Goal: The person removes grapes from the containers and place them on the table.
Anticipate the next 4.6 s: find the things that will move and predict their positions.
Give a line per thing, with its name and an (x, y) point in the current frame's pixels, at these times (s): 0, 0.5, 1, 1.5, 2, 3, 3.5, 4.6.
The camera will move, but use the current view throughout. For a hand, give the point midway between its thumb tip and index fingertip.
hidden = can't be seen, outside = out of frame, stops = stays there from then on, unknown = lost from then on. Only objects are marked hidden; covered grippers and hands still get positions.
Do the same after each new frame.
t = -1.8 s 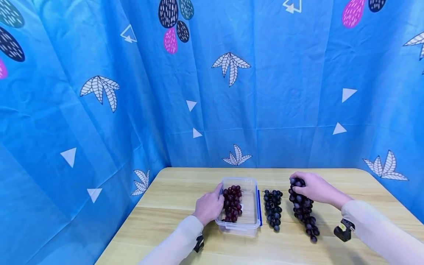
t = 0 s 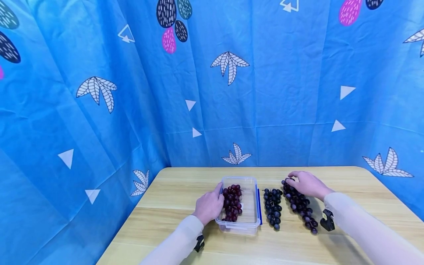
right hand: (284, 179) (287, 180) (295, 189) (294, 196) (294, 195) (293, 192) stops

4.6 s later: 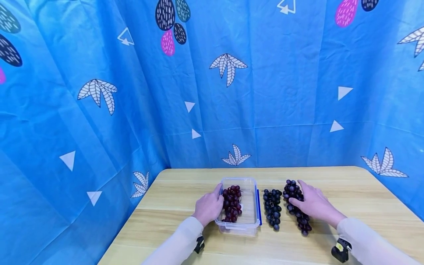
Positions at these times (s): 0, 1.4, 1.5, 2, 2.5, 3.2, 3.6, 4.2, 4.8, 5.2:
dark purple grape bunch: (297, 206) (293, 193) stops
right hand: (292, 190) (246, 185) (243, 186) (233, 187) (229, 187) (226, 189) (226, 192) (230, 195) stops

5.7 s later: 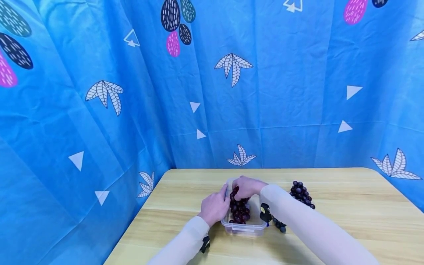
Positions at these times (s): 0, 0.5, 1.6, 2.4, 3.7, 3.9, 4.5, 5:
red grape bunch: (239, 205) (243, 204) (250, 201) (266, 186) (326, 196) (336, 201) (359, 212) (366, 219)
right hand: (233, 197) (237, 195) (245, 190) (263, 175) (319, 184) (329, 187) (351, 198) (359, 205)

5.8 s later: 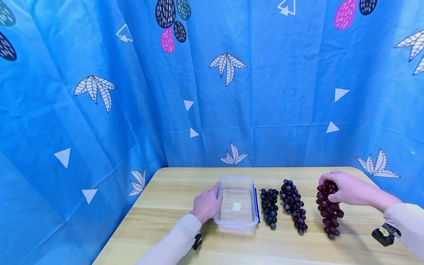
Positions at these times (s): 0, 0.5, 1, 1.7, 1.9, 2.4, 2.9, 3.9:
red grape bunch: (329, 208) (323, 206) stops
right hand: (322, 195) (315, 190) (308, 187) (303, 184) (302, 183) (300, 183) (305, 182) (313, 187)

